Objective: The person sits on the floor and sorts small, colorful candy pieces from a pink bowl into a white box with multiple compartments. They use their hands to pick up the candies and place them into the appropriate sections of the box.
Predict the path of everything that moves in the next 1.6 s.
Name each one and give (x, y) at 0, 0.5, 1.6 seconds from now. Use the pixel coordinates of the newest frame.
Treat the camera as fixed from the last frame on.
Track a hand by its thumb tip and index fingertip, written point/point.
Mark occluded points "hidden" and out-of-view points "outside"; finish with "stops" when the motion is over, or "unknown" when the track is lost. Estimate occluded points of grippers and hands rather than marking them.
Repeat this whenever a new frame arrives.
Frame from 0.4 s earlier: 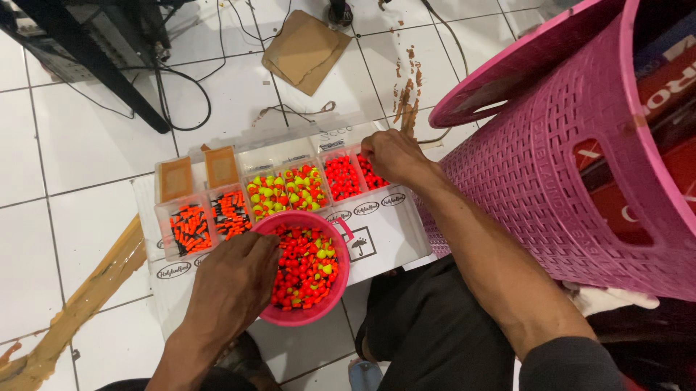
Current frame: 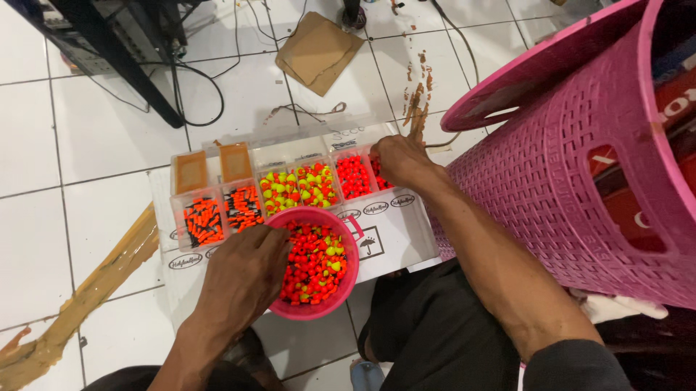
left hand: (287, 246)/(286, 237) (257, 239)/(255, 231) (247, 252)/(255, 241)
right hand: (404, 167)/(376, 164) (352, 151)/(338, 147) (293, 260)/(292, 254)

